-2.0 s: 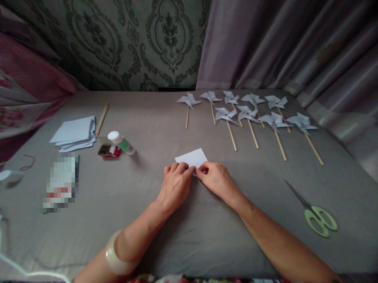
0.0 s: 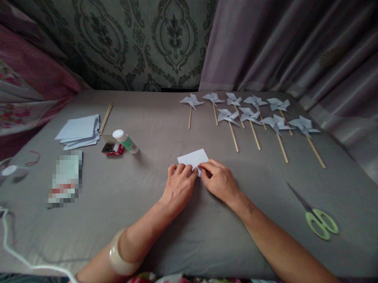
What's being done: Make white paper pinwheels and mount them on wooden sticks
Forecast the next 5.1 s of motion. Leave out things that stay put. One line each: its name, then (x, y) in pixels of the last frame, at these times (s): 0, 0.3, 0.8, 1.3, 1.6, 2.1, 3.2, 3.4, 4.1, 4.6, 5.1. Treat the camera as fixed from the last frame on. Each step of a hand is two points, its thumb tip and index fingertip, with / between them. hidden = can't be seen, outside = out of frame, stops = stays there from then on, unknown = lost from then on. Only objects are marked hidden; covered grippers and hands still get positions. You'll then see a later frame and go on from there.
left hand: (193, 178)/(198, 172) (192, 178)/(198, 172) (193, 181)/(196, 179) (191, 178)/(194, 178) (191, 176)/(193, 176) (199, 178)/(203, 175) (189, 170)/(193, 169) (188, 170)/(193, 170) (187, 174)/(194, 172) (189, 176)/(195, 174) (190, 175)/(197, 170)
right hand: (204, 170)/(197, 168) (202, 171)/(196, 170) (201, 171)/(195, 169) (204, 167)/(201, 166) (215, 156)/(216, 162) (212, 165)/(212, 172) (206, 175)/(202, 175) (204, 177)/(201, 178) (202, 176)/(200, 179) (203, 170)/(200, 173) (203, 169)/(201, 171)

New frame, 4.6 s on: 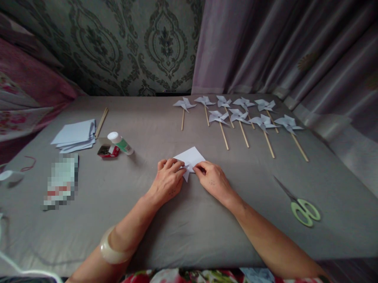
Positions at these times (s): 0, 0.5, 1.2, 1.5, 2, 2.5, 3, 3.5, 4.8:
right hand: (195, 168)/(193, 171) (195, 168)/(194, 169) (195, 167)/(195, 168) (195, 167)/(195, 168) (195, 167)/(194, 168) (195, 167)/(194, 168) (195, 167)/(194, 168) (199, 165)/(195, 165) (197, 163)/(190, 162)

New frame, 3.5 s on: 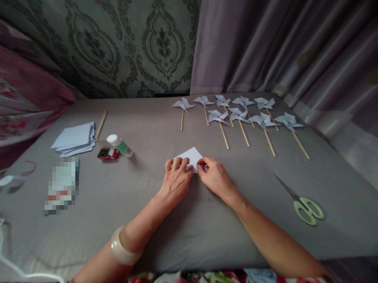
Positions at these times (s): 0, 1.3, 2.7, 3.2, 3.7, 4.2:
left hand: (188, 172)/(193, 170) (189, 175)/(191, 175) (180, 171)/(185, 170) (187, 174)/(188, 172) stops
right hand: (200, 166)/(196, 166) (198, 164)/(190, 163) (198, 168)/(194, 168) (194, 172)/(191, 172) (191, 175)/(190, 177) (193, 169)/(193, 172)

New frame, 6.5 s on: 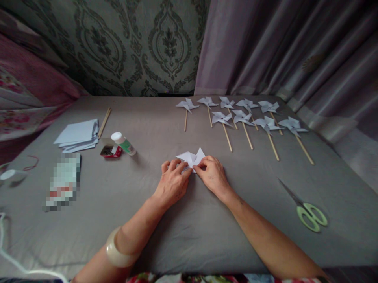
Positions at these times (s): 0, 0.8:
right hand: (195, 166)/(197, 170) (205, 157)/(205, 161)

